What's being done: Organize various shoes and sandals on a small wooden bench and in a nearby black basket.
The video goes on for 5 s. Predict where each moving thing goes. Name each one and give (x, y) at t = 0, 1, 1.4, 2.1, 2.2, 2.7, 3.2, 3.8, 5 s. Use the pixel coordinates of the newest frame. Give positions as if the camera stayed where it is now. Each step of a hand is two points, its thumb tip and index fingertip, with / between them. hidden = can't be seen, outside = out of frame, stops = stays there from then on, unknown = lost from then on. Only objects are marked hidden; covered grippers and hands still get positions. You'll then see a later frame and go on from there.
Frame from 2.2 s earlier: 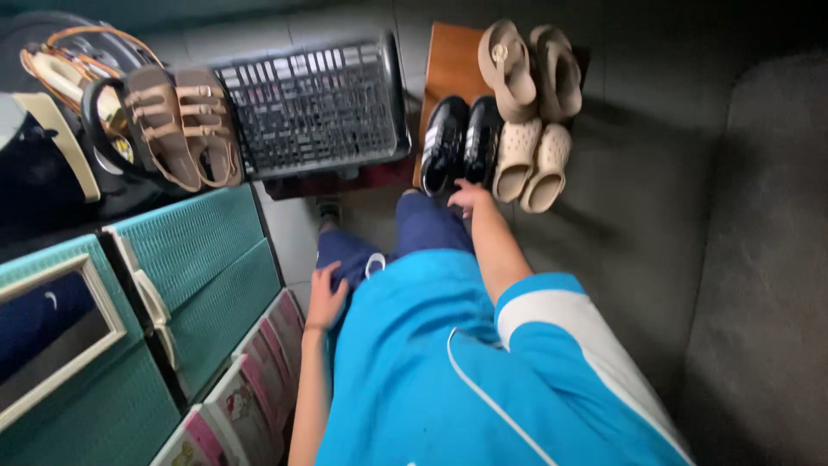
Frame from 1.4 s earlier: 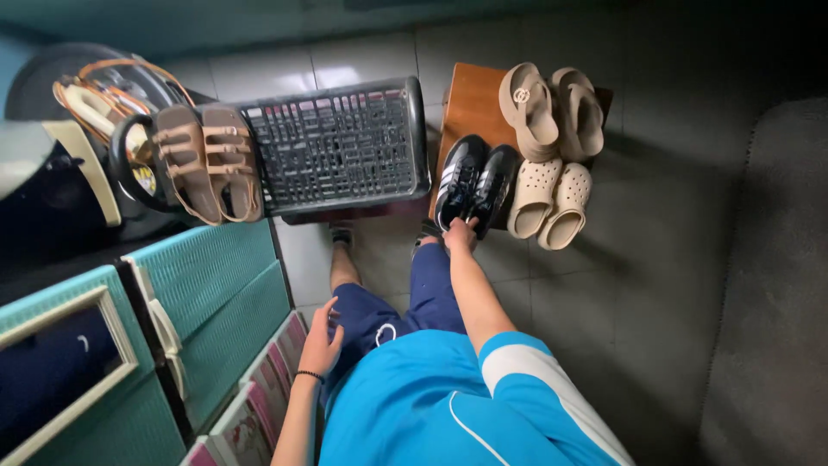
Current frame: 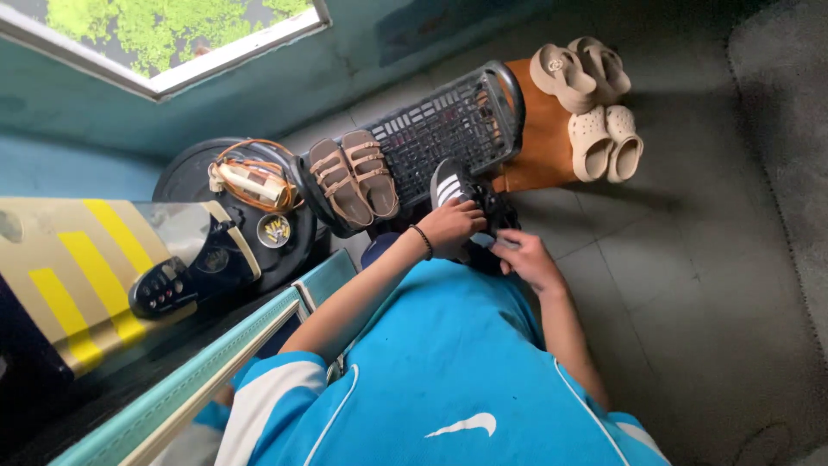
black sneaker with white stripes: (450, 192) (388, 141) (389, 134) (403, 139) (404, 143) (395, 139) (383, 145) (385, 167) (385, 167)
black sneaker with white stripes: (495, 217) (493, 233) (476, 219) (442, 121) (440, 129) (430, 132) (425, 138) (424, 150) (424, 150)
left hand: (469, 237)/(479, 227) (409, 194)/(415, 187) (411, 195)/(417, 189) (409, 202)/(419, 189) (412, 204)/(422, 188) (419, 199)/(422, 191) (427, 199)/(427, 185) (472, 212)/(462, 186) (488, 292)/(483, 281)
right hand: (497, 246)/(494, 235) (501, 260)/(501, 262) (493, 236)/(491, 230) (448, 172)/(450, 163) (445, 180)/(447, 171) (439, 188)/(443, 174) (450, 191)/(455, 183) (491, 206)/(487, 195) (617, 163)/(636, 145)

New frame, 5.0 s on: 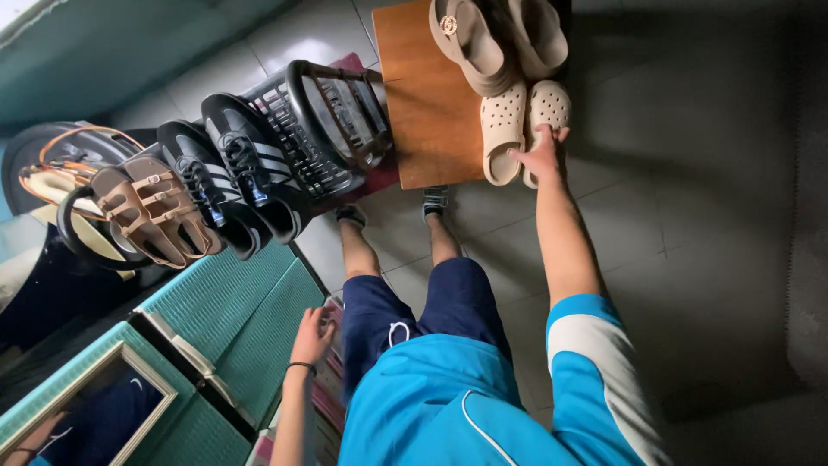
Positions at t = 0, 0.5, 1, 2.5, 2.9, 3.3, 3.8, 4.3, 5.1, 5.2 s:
cream perforated clog: (502, 132) (507, 129) (484, 166) (354, 273) (310, 296) (288, 295) (265, 300) (253, 324) (262, 326) (262, 323)
cream perforated clog: (547, 127) (554, 119) (523, 143) (357, 250) (316, 266) (297, 254) (273, 237) (252, 173) (240, 170) (233, 169)
left hand: (334, 324)/(331, 310) (348, 344)/(347, 332) (356, 326)/(355, 315) (344, 258)/(345, 253) (306, 288)/(299, 284) (276, 289)/(269, 286) (251, 292)/(247, 292) (249, 326)/(244, 324) (263, 331)/(260, 324) (264, 329)/(260, 323)
right hand: (513, 150)/(536, 126) (528, 131)/(535, 125) (517, 161)/(520, 157) (393, 264)/(394, 250) (368, 270)/(363, 246) (342, 253)/(350, 232) (330, 232)/(340, 225) (318, 202)/(331, 203) (318, 187)/(320, 178) (330, 194)/(333, 177)

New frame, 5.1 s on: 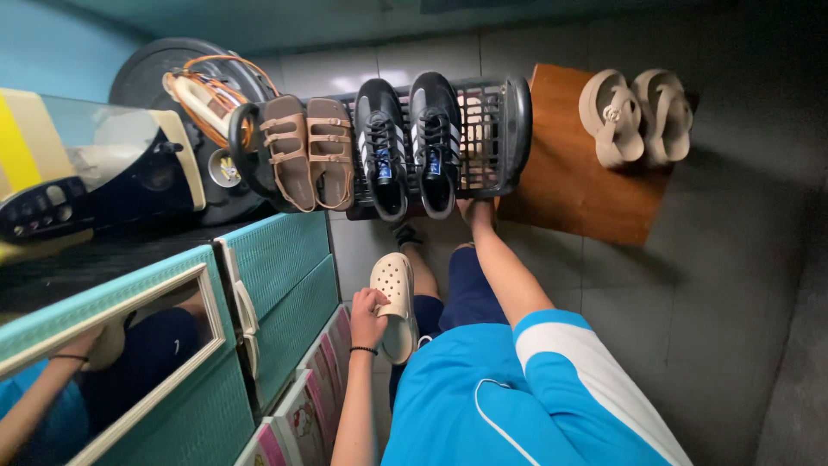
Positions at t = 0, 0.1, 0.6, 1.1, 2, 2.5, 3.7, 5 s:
cream perforated clog: (393, 306) (393, 302) (403, 247) (418, 211) (448, 130) (465, 134) hidden hidden
cream perforated clog: (476, 145) (451, 106) stops
left hand: (381, 311)/(384, 302) (383, 309)/(384, 301) (393, 255)/(394, 248) (405, 206)/(405, 195) (444, 201)/(436, 186) (441, 235)/(442, 224) (358, 106)/(347, 62) (458, 237)/(464, 225)
right hand: (460, 189)/(466, 181) (461, 200)/(472, 186) (443, 273)/(440, 264) (603, 309)/(599, 310) (565, 336)/(560, 329) (555, 264)/(564, 249) (530, 94)/(557, 64) (617, 134)/(609, 131)

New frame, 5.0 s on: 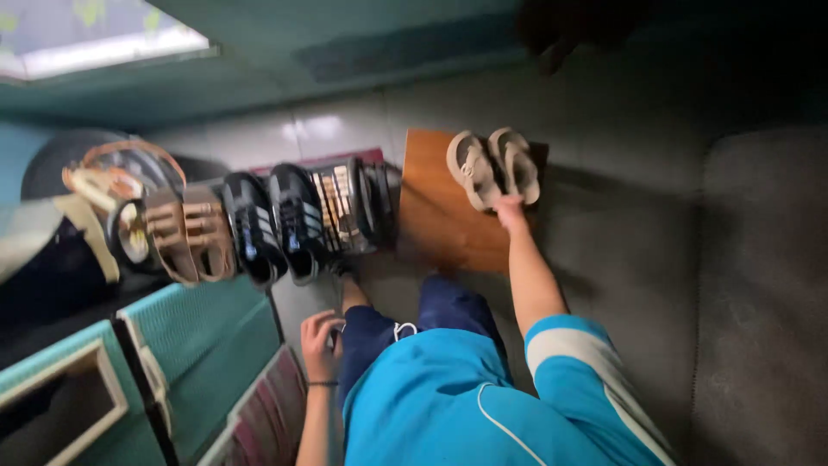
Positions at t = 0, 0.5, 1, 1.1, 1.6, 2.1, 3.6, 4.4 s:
beige platform flip-flop with emblem: (474, 170) (471, 178) (455, 191) (449, 203) (386, 277) (335, 310) (232, 294) hidden
beige platform flip-flop: (515, 166) (513, 173) (492, 190) (486, 204) (420, 301) (386, 330) (286, 308) hidden
left hand: (337, 335)/(338, 325) (376, 380)/(375, 368) (390, 386)/(389, 374) (396, 380)/(394, 365) (376, 329)/(382, 311) (335, 354)/(345, 336) (253, 308)/(248, 292) (241, 283)/(241, 269)
right hand: (494, 205)/(489, 203) (481, 196)/(479, 189) (464, 214)/(470, 192) (460, 229)/(461, 208) (413, 292)/(415, 279) (365, 343)/(369, 318) (290, 329)/(294, 310) (280, 284)/(281, 274)

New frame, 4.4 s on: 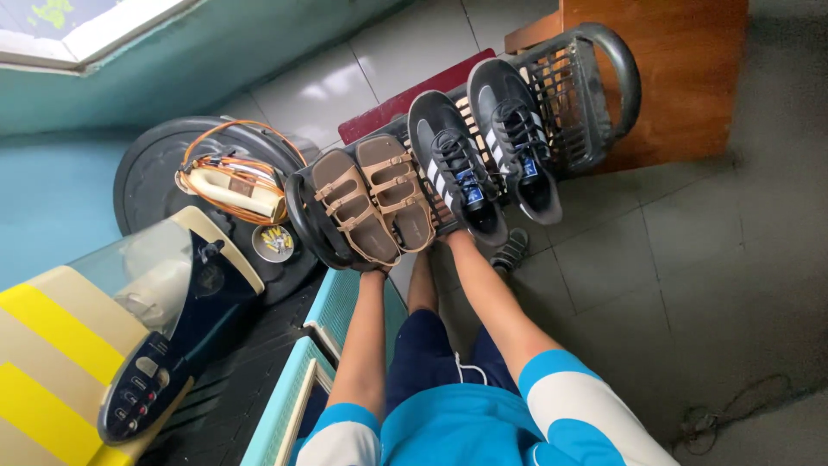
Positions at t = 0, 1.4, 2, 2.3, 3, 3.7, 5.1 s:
black sneaker with white stripes: (455, 166) (468, 108) (517, 124) (506, 137) (491, 178) (581, 191) (727, 144)
black sneaker with white stripes: (514, 140) (556, 110) (724, 219) (703, 244) (689, 172) (747, 105) outside
left hand: (396, 238)/(387, 222) (483, 153)/(485, 180) (526, 139)/(530, 153) (514, 147)/(517, 158) (510, 203)/(523, 225) (567, 239)/(588, 238) (675, 213)/(665, 207)
right hand: (428, 228)/(424, 217) (555, 167)/(542, 195) (659, 250)/(643, 259) (655, 264)/(636, 274) (687, 195)/(663, 214) (730, 140)/(708, 162) (784, 174)/(768, 191)

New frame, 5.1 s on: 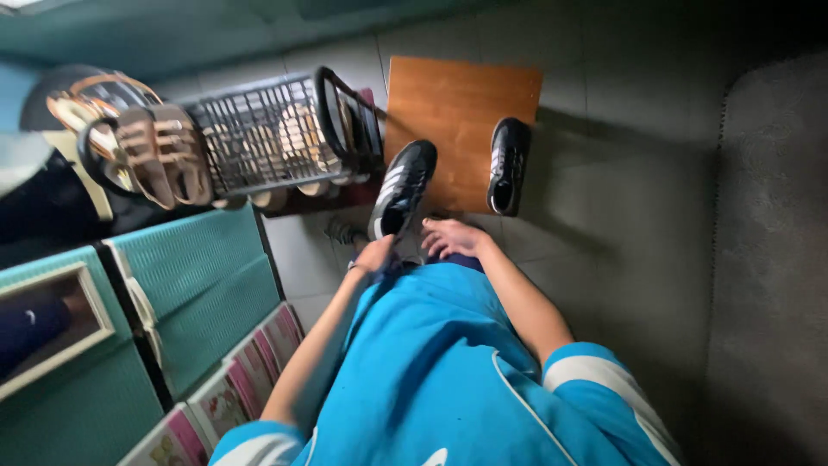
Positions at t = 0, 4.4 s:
left hand: (392, 247)/(392, 242) outside
right hand: (428, 220)/(425, 234) (204, 206)/(225, 206)

